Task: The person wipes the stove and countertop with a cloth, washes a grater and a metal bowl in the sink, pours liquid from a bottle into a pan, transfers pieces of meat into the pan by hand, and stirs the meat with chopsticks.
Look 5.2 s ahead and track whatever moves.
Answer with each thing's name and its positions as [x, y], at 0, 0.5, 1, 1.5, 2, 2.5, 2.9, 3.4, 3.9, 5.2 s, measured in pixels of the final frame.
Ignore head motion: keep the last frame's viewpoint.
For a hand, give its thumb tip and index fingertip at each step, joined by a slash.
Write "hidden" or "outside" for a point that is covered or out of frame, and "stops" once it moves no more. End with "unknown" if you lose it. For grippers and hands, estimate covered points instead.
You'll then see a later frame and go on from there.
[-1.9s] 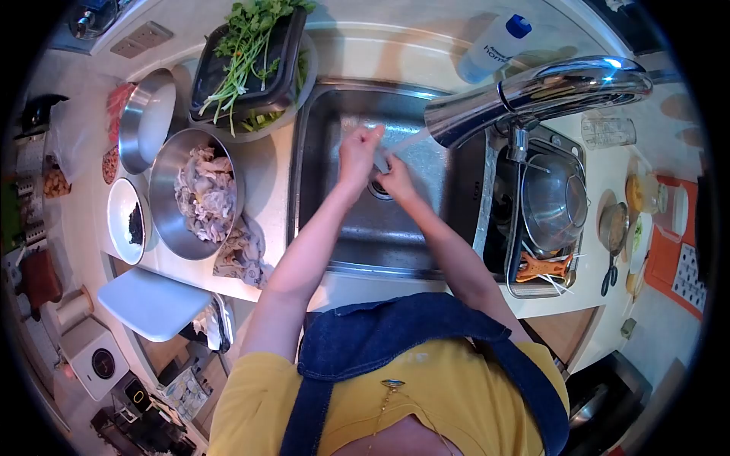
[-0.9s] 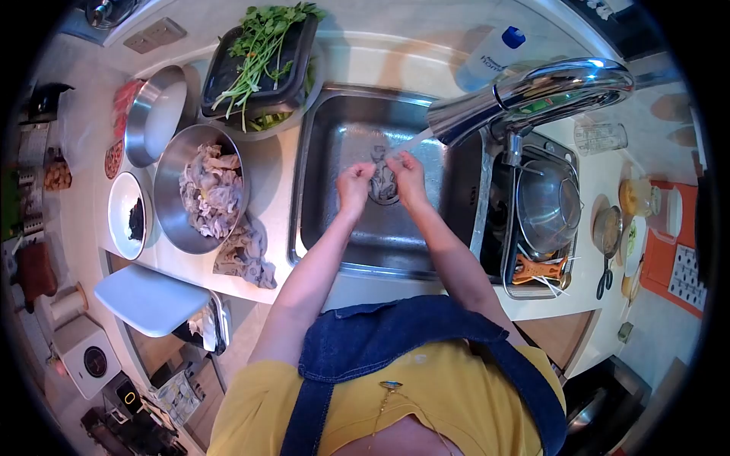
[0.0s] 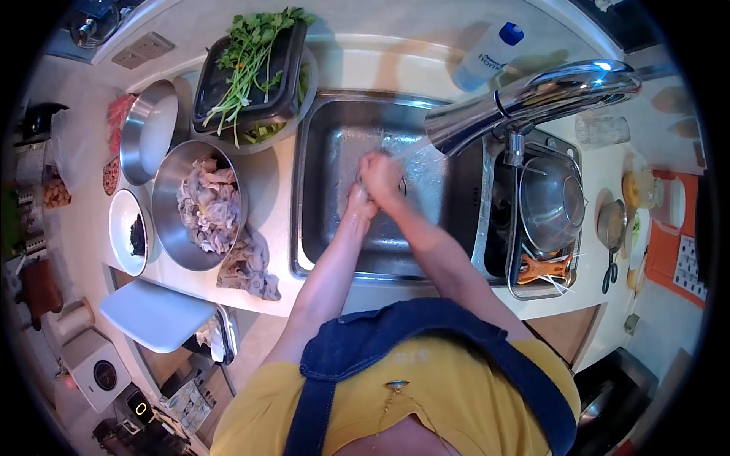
gray patterned dishcloth: [360, 188] [373, 166] [361, 150] [374, 166] [381, 171] [379, 177] [378, 179] [364, 184] [341, 225] hidden
left hand: [367, 172]/[377, 164] [366, 174]/[372, 168] [349, 162]/[375, 165] [360, 140]/[386, 145] [354, 169]/[376, 174] [378, 142]/[390, 148] [367, 155]/[391, 169] [375, 188]/[376, 186] [343, 218]/[349, 217] [362, 238]/[366, 220]
right hand: [364, 158]/[367, 165] [354, 169]/[359, 178] [370, 175]/[371, 176] [362, 205]/[366, 206] [400, 140]/[404, 144] [383, 213]/[382, 214] [422, 145]/[425, 146] [520, 152]/[518, 168] [355, 213]/[344, 206] [362, 244]/[366, 236]

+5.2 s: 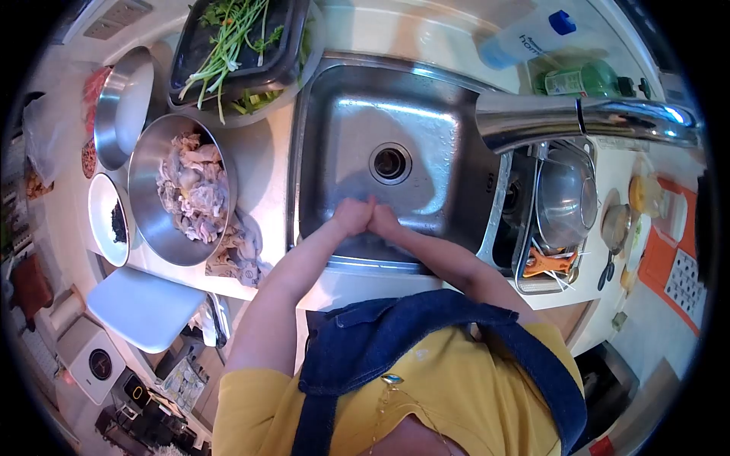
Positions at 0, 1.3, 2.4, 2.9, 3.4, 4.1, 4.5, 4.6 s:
metal sink strainer basket: [390, 163] [388, 163] [447, 282] [437, 296] [348, 296] [296, 251] [307, 243] [304, 248]
clump of yellowish food scraps: hidden hidden [441, 251] [396, 257] [345, 262] [308, 234] stops
left hand: [364, 217]/[369, 198] [254, 261]/[230, 246] [392, 228]/[442, 219] [377, 244]/[424, 224] [302, 248]/[346, 232] [272, 211]/[304, 204] [288, 217]/[314, 212] [281, 212]/[311, 209]
right hand: [362, 223]/[367, 214] [385, 157]/[389, 157] [455, 286]/[448, 292] [446, 286]/[443, 282] [358, 285]/[355, 285] [322, 245]/[323, 239] [326, 236]/[335, 233] [320, 244]/[330, 239]

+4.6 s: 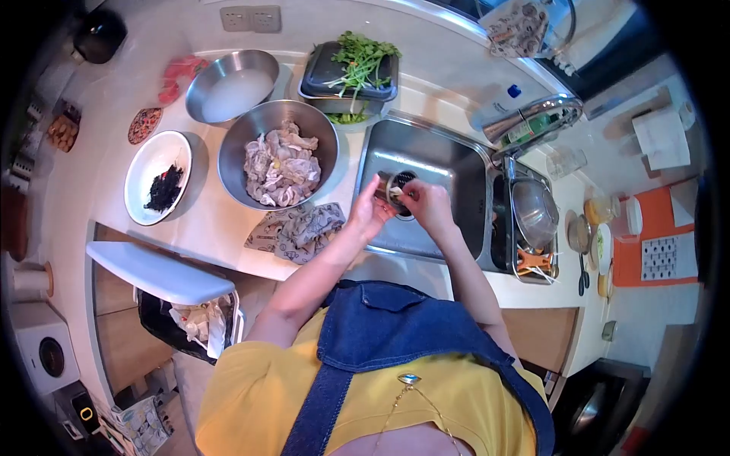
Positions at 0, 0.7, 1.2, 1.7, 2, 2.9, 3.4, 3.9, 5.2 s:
metal sink strainer basket: [396, 192] [392, 190] [373, 186] [423, 183] [420, 175] [411, 202] [467, 175] [457, 181] [405, 204]
clump of yellowish food scraps: [396, 190] [392, 189] [376, 184] [402, 181] [417, 179] [407, 187] [402, 192] [392, 195] [374, 218]
left hand: [376, 175]/[393, 178] [371, 175]/[396, 171] [354, 171]/[380, 167] [426, 152]/[414, 162] [408, 165]/[408, 157] [400, 184]/[416, 180] [401, 168]/[420, 163] [394, 169]/[412, 164] [358, 196]/[381, 182]
right hand: [403, 194]/[408, 193] [388, 155]/[391, 154] [376, 153]/[376, 142] [435, 187]/[435, 174] [430, 186]/[427, 172] [412, 213]/[422, 178] [477, 178]/[479, 158] [475, 176]/[453, 163] [371, 195]/[356, 192]

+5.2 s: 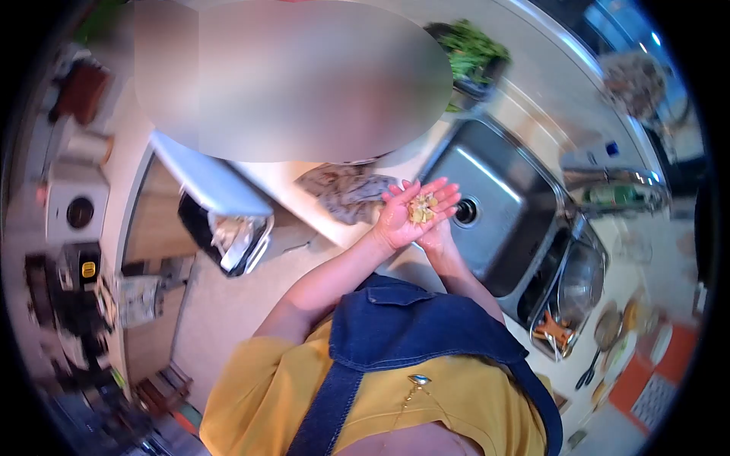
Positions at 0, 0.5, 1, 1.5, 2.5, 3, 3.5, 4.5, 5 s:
large steel bowl of meat: [356, 112] [356, 112] [356, 112] [356, 112] [361, 121] [461, 157] [494, 174] [482, 173] [483, 179]
clump of yellowish food scraps: [422, 209] [200, 249] [222, 224] hidden hidden hidden hidden hidden hidden
left hand: [411, 181]/[439, 177] [179, 249]/[180, 227] [184, 241]/[192, 220] [347, 189]/[349, 174] [342, 173]/[352, 159] [414, 210]/[413, 164] [455, 232]/[450, 169] [449, 244]/[431, 182] [453, 248]/[444, 190]
right hand: [429, 186]/[415, 177] [224, 227]/[217, 234] [264, 208]/[255, 214] [353, 216]/[346, 192] [422, 189]/[425, 179] [430, 167]/[490, 146] [484, 176]/[535, 167] [472, 178]/[521, 156] [474, 181]/[514, 157]

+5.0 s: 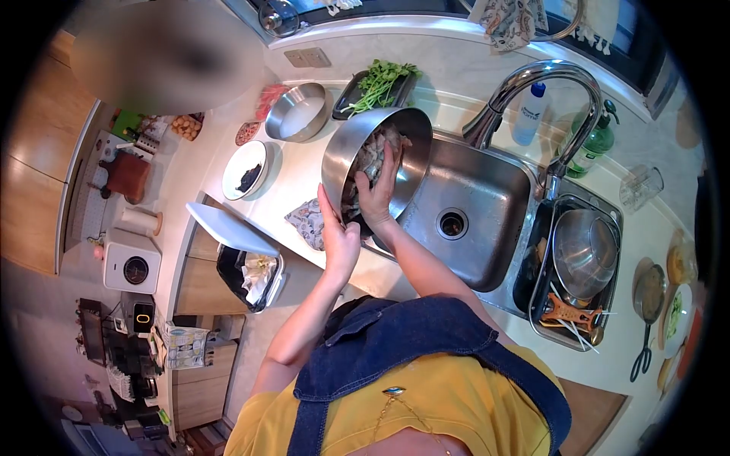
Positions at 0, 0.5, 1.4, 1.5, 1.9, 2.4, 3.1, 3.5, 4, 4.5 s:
gray patterned dishcloth: [308, 223] [308, 223] [308, 223] [308, 223] [322, 230] [404, 309] hidden hidden hidden outside
large steel bowl of meat: [378, 171] [376, 175] [302, 206] [293, 203] [252, 194] [353, 249] [407, 447] outside outside [431, 453]
left hand: [352, 226]/[316, 182] [350, 228]/[315, 187] [303, 254]/[315, 241] [295, 250]/[308, 236] [251, 239]/[264, 229] [319, 290]/[329, 284] [355, 433]/[383, 431] [387, 441]/[403, 443] [407, 419]/[404, 427] [424, 419]/[428, 419]

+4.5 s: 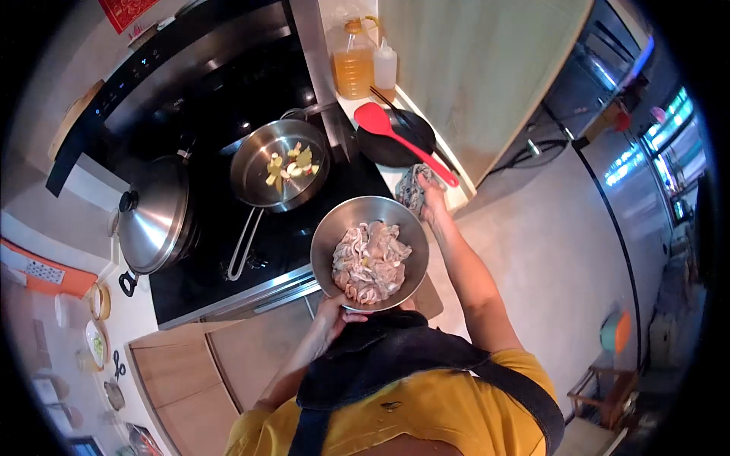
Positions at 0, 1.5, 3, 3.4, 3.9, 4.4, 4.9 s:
large steel bowl of meat: [370, 253] [379, 218] [374, 220] [366, 223] stops
red silicone spatula: [401, 140] [401, 140] [401, 140] [322, 152] [236, 136] [177, 229] [156, 241]
garlic, ginger and bay leaves: [291, 165] [291, 165] [291, 165] [291, 165] [291, 165] [224, 194] [238, 194]
left hand: [349, 296]/[356, 288] [348, 247]/[353, 246] [344, 252]/[339, 246] [280, 275]/[275, 269] [255, 274]/[240, 267] stops
right hand: [420, 172]/[416, 169] [447, 165]/[427, 170] [439, 168]/[432, 172] [446, 163]/[430, 166] [432, 135]/[428, 130] [317, 228]/[299, 223] [319, 228]/[301, 227]

